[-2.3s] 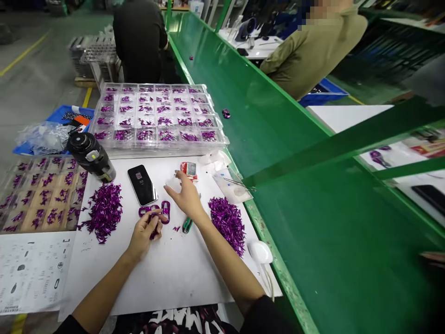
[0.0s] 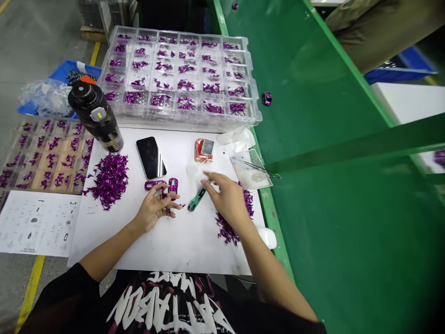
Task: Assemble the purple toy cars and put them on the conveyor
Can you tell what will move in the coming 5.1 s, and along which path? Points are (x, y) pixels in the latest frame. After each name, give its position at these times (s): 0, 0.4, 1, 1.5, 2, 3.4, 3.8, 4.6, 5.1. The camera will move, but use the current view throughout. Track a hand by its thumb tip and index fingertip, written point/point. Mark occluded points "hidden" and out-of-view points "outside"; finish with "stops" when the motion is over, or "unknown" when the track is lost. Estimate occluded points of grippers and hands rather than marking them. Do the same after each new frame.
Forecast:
purple toy car body: (165, 198) (167, 199) (165, 199) (164, 200) (163, 204) (169, 301) (169, 284) (170, 270) (170, 261)
small purple car part: hidden (217, 223) (169, 191) hidden hidden hidden hidden hidden hidden
left hand: (172, 197)/(168, 188) (179, 203)/(171, 192) (165, 188)/(167, 185) (165, 188)/(166, 189) (164, 192)/(165, 191) (179, 327)/(178, 310) (185, 301)/(168, 296) unknown
right hand: (202, 183)/(201, 177) (219, 224)/(214, 222) (174, 198)/(167, 193) (166, 201)/(165, 195) (161, 201)/(161, 194) (171, 312)/(163, 291) (166, 256)/(167, 256) (159, 237)/(163, 250) (194, 192)/(199, 194)

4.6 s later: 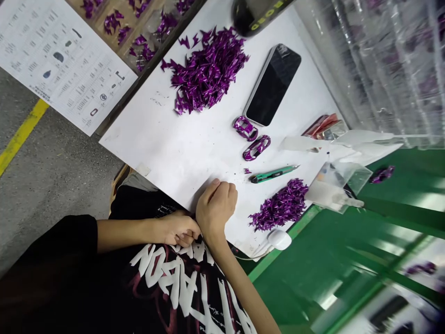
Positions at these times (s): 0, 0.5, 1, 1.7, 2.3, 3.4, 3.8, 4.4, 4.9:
purple toy car body: (225, 218) (241, 214) (292, 150) (289, 141) (286, 140) (281, 164) (294, 156) (299, 150) (293, 149)
small white glue bottle: (298, 144) (298, 144) (351, 171) (318, 197) (334, 197) (312, 134) stops
small purple car part: hidden hidden hidden hidden hidden hidden (333, 102) (306, 153) (307, 155)
right hand: (217, 182)/(211, 195) (354, 165)/(337, 171) outside/(404, 157) (357, 177)/(355, 197) (396, 177)/(343, 194) (234, 91)/(229, 95) (327, 110)/(330, 97) (308, 162)/(308, 156) (322, 159)/(311, 151)

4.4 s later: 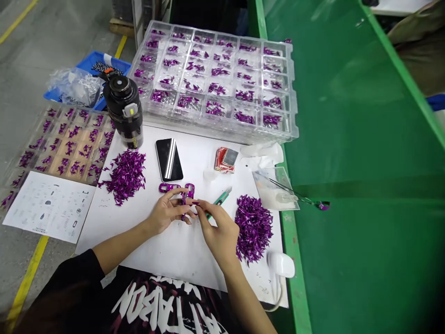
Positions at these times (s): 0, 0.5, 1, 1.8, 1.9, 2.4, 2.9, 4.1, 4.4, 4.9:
purple toy car body: (183, 207) (185, 204) (184, 202) (184, 203) (186, 203) (191, 212) (185, 212) (187, 210) (187, 209) (192, 217)
thin dark applicator stick: hidden hidden hidden hidden hidden hidden hidden (203, 201) (210, 203) (321, 201)
left hand: (191, 207)/(189, 190) (195, 214)/(189, 195) (193, 213)/(188, 195) (192, 213)/(190, 197) (193, 215)/(191, 191) (195, 220)/(193, 193) (188, 216)/(192, 207) (192, 215)/(188, 207) (191, 214)/(188, 206) (195, 223)/(199, 211)
right hand: (198, 208)/(197, 203) (196, 207)/(194, 201) (187, 208)/(183, 202) (187, 210)/(183, 203) (188, 210)/(185, 203) (206, 216)/(203, 202) (349, 213)/(360, 205) (210, 201)/(213, 196) (229, 203)/(235, 198) (349, 204)/(343, 199)

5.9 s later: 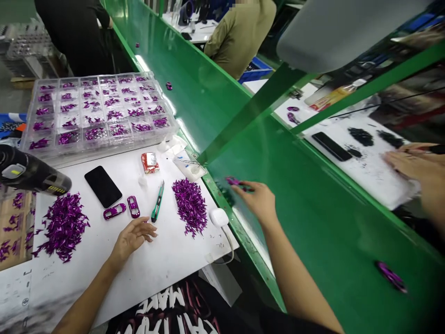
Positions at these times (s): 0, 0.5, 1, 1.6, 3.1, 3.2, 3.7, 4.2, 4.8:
purple toy car body: (235, 183) (283, 182) (283, 182) (283, 182) hidden hidden hidden hidden hidden
purple toy car body: (240, 201) (246, 205) (123, 224) (118, 218) (117, 218) (117, 218) (120, 221) (120, 220) (120, 224)
small white glue bottle: (143, 182) (143, 182) (143, 182) (159, 206) (145, 185) (130, 187) stops
small purple car part: hidden hidden hidden hidden hidden hidden (176, 219) (177, 221) (124, 215)
left hand: (143, 236)/(148, 219) (142, 228)/(149, 225) (126, 219)/(127, 207) (128, 218)/(125, 204) (128, 218)/(124, 204) (127, 218)/(124, 205) (131, 218)/(127, 207) (132, 219)/(127, 209) (120, 214)/(127, 209)
right hand: (230, 185)/(237, 188) (234, 212)/(242, 211) (142, 193)/(146, 192) (142, 197)/(154, 204) (150, 183)/(150, 178) (141, 181)/(145, 175) (177, 216)/(177, 215) (177, 220)/(178, 217) (131, 218)/(123, 216)

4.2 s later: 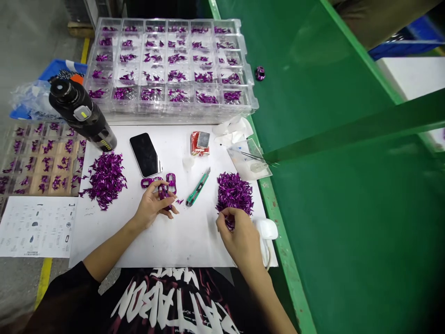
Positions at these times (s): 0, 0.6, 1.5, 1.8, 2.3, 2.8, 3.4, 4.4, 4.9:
purple toy car body: (163, 194) (165, 198) (166, 201) (169, 203) (169, 197) (161, 191) (160, 190) (160, 191) (159, 203)
small white glue bottle: (188, 163) (188, 163) (188, 163) (188, 163) (188, 163) (189, 172) (192, 206) (193, 160) (188, 162)
small purple car part: (220, 214) (168, 191) hidden hidden hidden hidden hidden hidden hidden
left hand: (176, 197)/(168, 185) (163, 188)/(167, 185) (165, 190)/(166, 187) (168, 194)/(171, 192) (170, 202)/(172, 185) (166, 192)/(164, 181) (171, 195)/(164, 178) (168, 194)/(166, 179) (173, 206)/(168, 203)
right hand: (220, 213)/(221, 211) (175, 195)/(168, 191) (161, 200)/(163, 192) (167, 199)/(165, 198) (181, 198)/(181, 186) (194, 164)/(187, 166) (184, 196)/(186, 210) (188, 158)/(193, 155) (138, 181)/(147, 185)

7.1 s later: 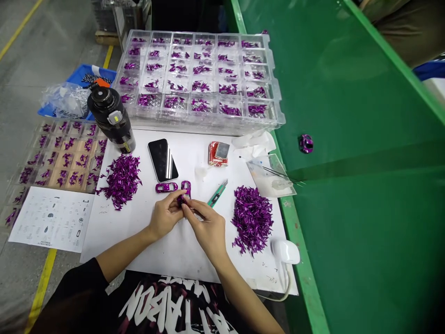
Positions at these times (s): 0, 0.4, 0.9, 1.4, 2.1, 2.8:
left hand: (189, 208)/(186, 192) (189, 208)/(188, 193) (190, 213)/(185, 183) (193, 215)/(189, 195) stops
right hand: (185, 205)/(183, 199) (185, 205)/(181, 202) (184, 206)/(182, 197) (237, 198)/(234, 189) (217, 191)/(218, 184) (214, 193)/(215, 187)

